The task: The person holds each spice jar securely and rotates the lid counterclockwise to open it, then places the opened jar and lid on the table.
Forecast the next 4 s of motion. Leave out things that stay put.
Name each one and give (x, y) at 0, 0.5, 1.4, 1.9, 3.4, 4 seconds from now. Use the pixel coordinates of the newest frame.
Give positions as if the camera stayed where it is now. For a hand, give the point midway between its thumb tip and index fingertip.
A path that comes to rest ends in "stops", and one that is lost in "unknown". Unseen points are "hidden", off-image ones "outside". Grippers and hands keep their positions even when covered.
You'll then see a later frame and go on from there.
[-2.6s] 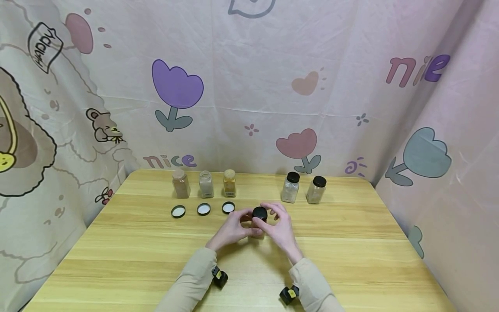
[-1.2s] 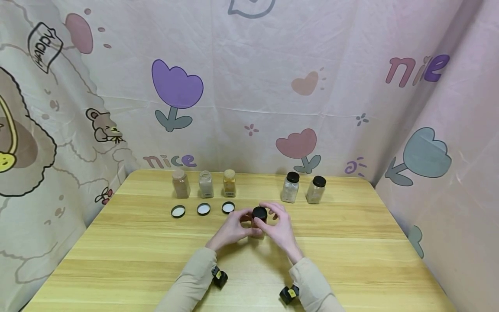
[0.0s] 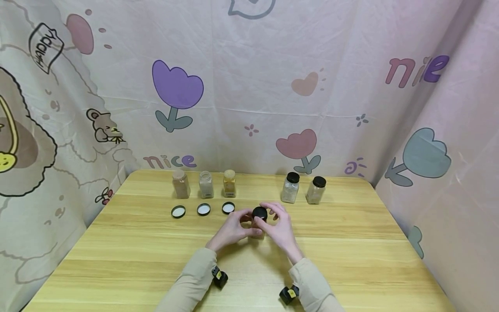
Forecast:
black jar lid: (260, 213) (259, 213) (259, 213) (259, 213) (261, 211) (269, 205)
right hand: (252, 213) (252, 214) (251, 213) (251, 214) (253, 211) (262, 204)

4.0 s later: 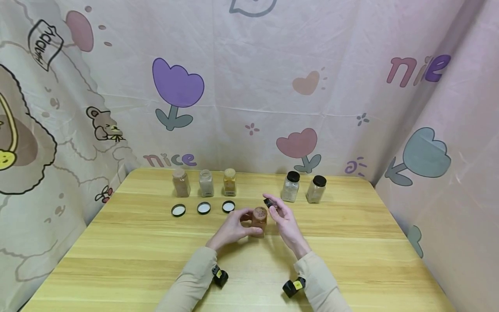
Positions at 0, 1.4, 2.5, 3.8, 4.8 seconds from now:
glass jar of red spice: (259, 223) (252, 199) (253, 185) stops
black jar lid: (270, 204) (274, 212) (266, 213) (253, 208) (251, 207)
left hand: (256, 225) (248, 197) (249, 184) (229, 189) (227, 194)
right hand: (262, 203) (269, 210) (262, 214) (248, 207) (282, 193)

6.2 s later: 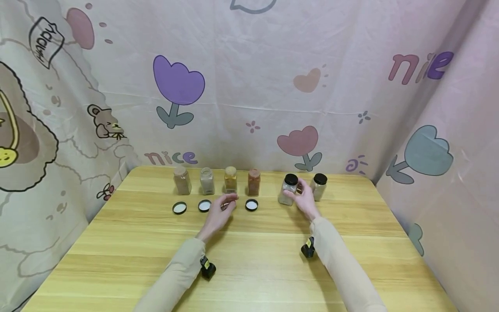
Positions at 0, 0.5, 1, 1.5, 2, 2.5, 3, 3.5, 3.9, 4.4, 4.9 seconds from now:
glass jar of white spice: (288, 192) (279, 205) (267, 216) (259, 224) stops
black jar lid: (291, 179) (282, 192) (269, 202) (261, 210) stops
left hand: (230, 200) (230, 203) (239, 203) (253, 207) (258, 211) stops
right hand: (284, 187) (274, 201) (262, 213) (254, 220) stops

